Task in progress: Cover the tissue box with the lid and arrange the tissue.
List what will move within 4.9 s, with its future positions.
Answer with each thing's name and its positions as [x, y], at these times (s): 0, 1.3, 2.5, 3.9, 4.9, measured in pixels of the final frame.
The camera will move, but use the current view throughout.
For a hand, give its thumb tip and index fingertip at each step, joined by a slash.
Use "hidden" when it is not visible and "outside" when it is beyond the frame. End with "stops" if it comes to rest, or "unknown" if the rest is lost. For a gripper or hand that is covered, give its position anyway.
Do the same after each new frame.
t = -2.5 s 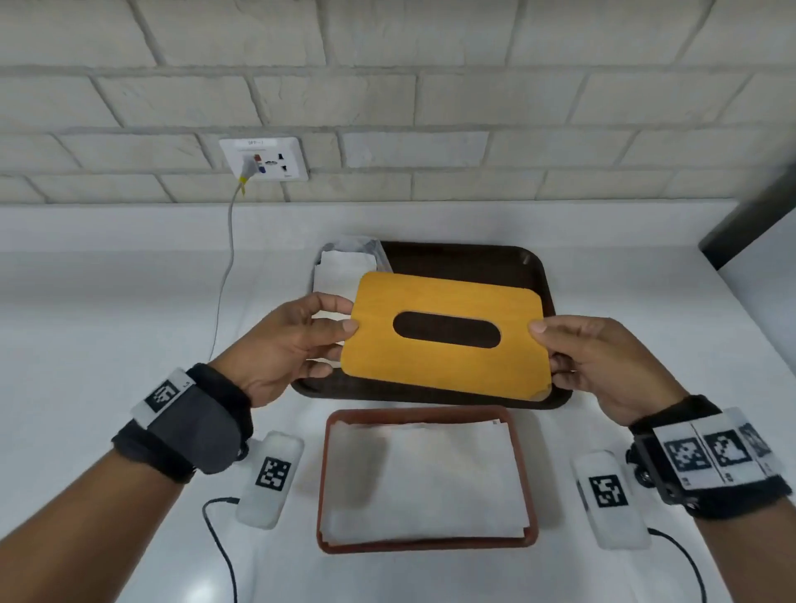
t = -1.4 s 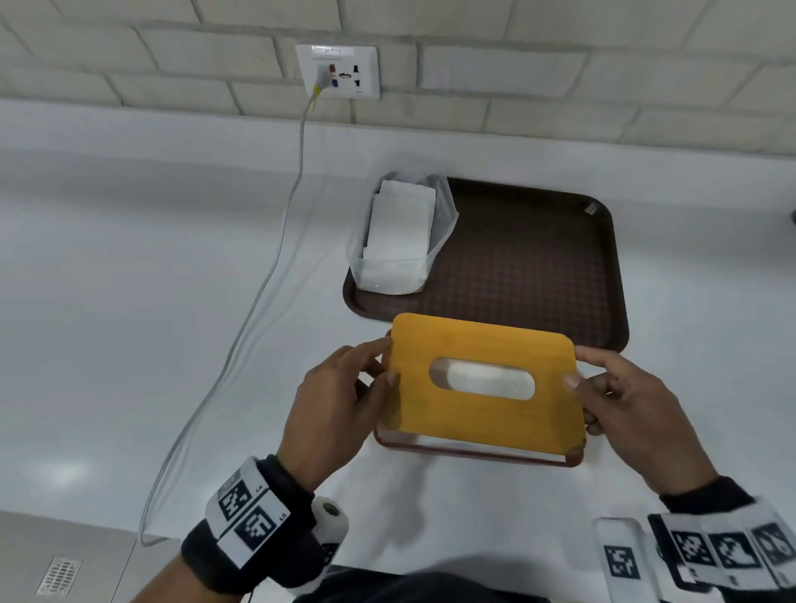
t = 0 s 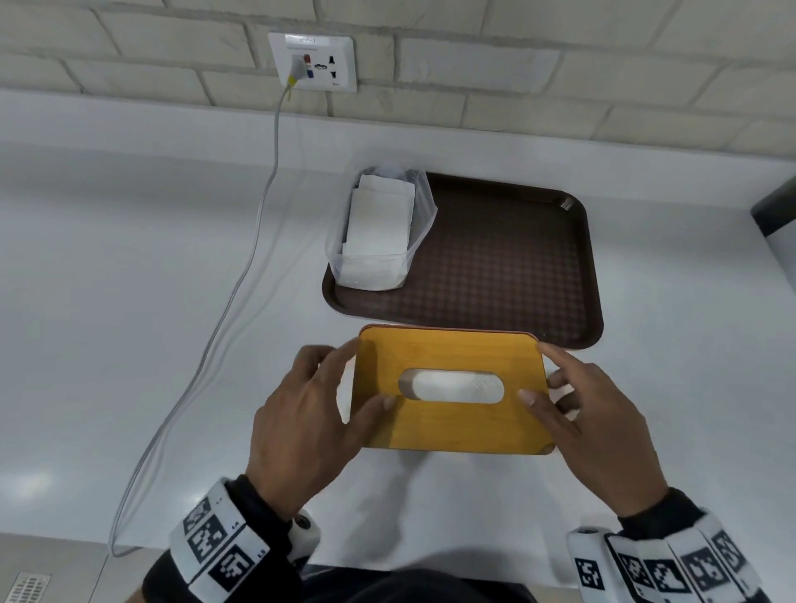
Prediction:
yellow slotted wooden lid: [451, 419] [447, 418] [448, 414] [449, 408] [451, 403]
left hand: [398, 398]/[366, 340] [390, 474]/[423, 396] [392, 461]/[422, 384] [390, 416]/[375, 312] [371, 323]/[373, 321]
right hand: [524, 388]/[537, 342] [493, 471]/[481, 409] [491, 469]/[492, 396] [528, 425]/[541, 350] [538, 353]/[539, 346]

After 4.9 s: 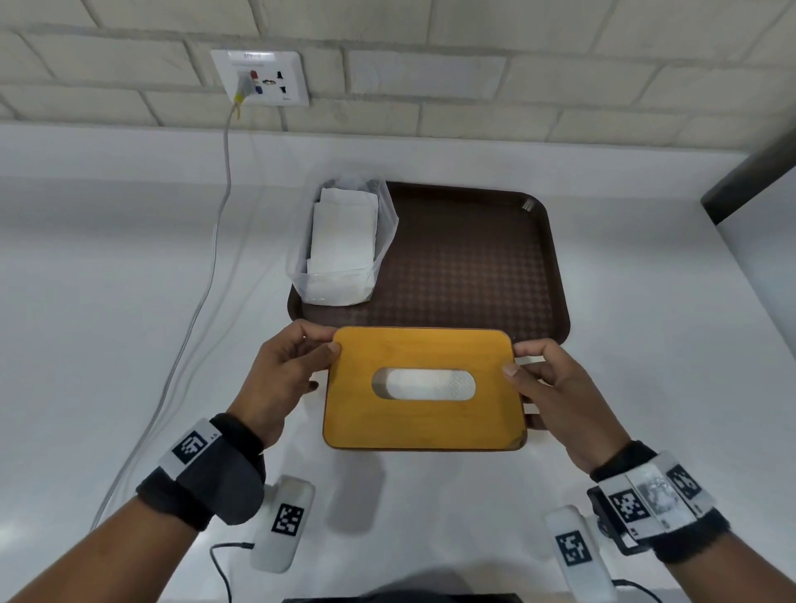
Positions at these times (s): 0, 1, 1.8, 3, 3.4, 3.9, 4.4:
white tissue sheet: [427, 384] [427, 384] [408, 395] [402, 389] [406, 393] [425, 394] [424, 392]
left hand: [336, 343]/[339, 340] [394, 396]/[375, 349] [402, 452]/[359, 321] [402, 457]/[367, 329] [402, 455]/[370, 336] [424, 420]/[411, 336] [412, 437]/[397, 332]
right hand: [505, 360]/[507, 353] [474, 382]/[465, 376] [430, 376]/[417, 379] [414, 381]/[429, 390] [427, 373]/[429, 381] [439, 362]/[438, 364] [435, 357]/[434, 359]

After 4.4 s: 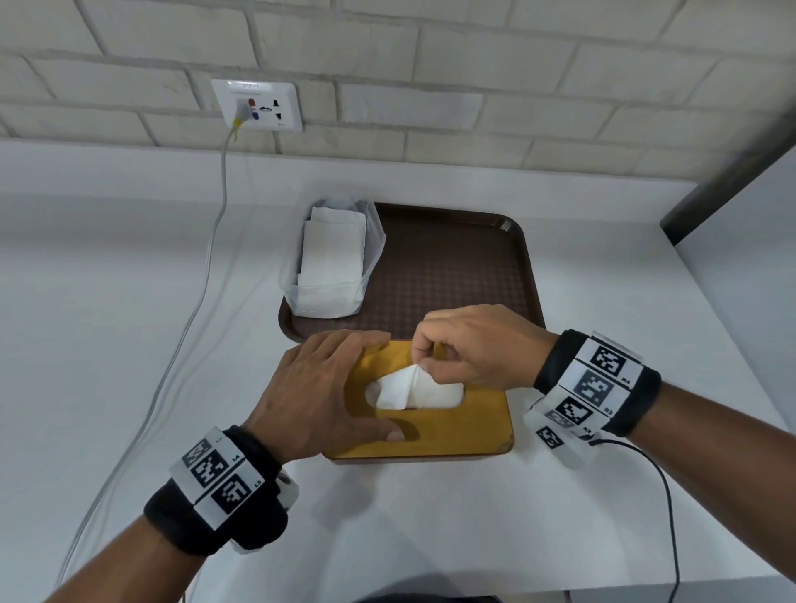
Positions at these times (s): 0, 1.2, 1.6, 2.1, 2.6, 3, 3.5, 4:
yellow slotted wooden lid: [423, 424] [424, 417] [509, 356] [628, 262] [632, 231] [619, 233] [608, 240] [611, 236]
reddish-brown tissue box: [420, 459] [426, 455] [515, 402] [636, 297] [640, 259] [624, 261] [611, 264] [617, 260]
white tissue sheet: [414, 389] [429, 382] [519, 318] [646, 234] [647, 205] [633, 207] stops
left hand: [402, 437]/[386, 339] [363, 474]/[327, 330] [450, 409]/[414, 295] [588, 273]/[560, 227] [607, 248]/[601, 215] [597, 246]/[582, 203] [588, 236]/[571, 208] [598, 284]/[593, 245]
right hand: [422, 361]/[421, 363] [483, 458]/[508, 360] [602, 390]/[596, 331] [716, 281]/[697, 265] [699, 232]/[687, 220] [675, 247]/[681, 223] [660, 259]/[670, 228] [650, 283]/[654, 239]

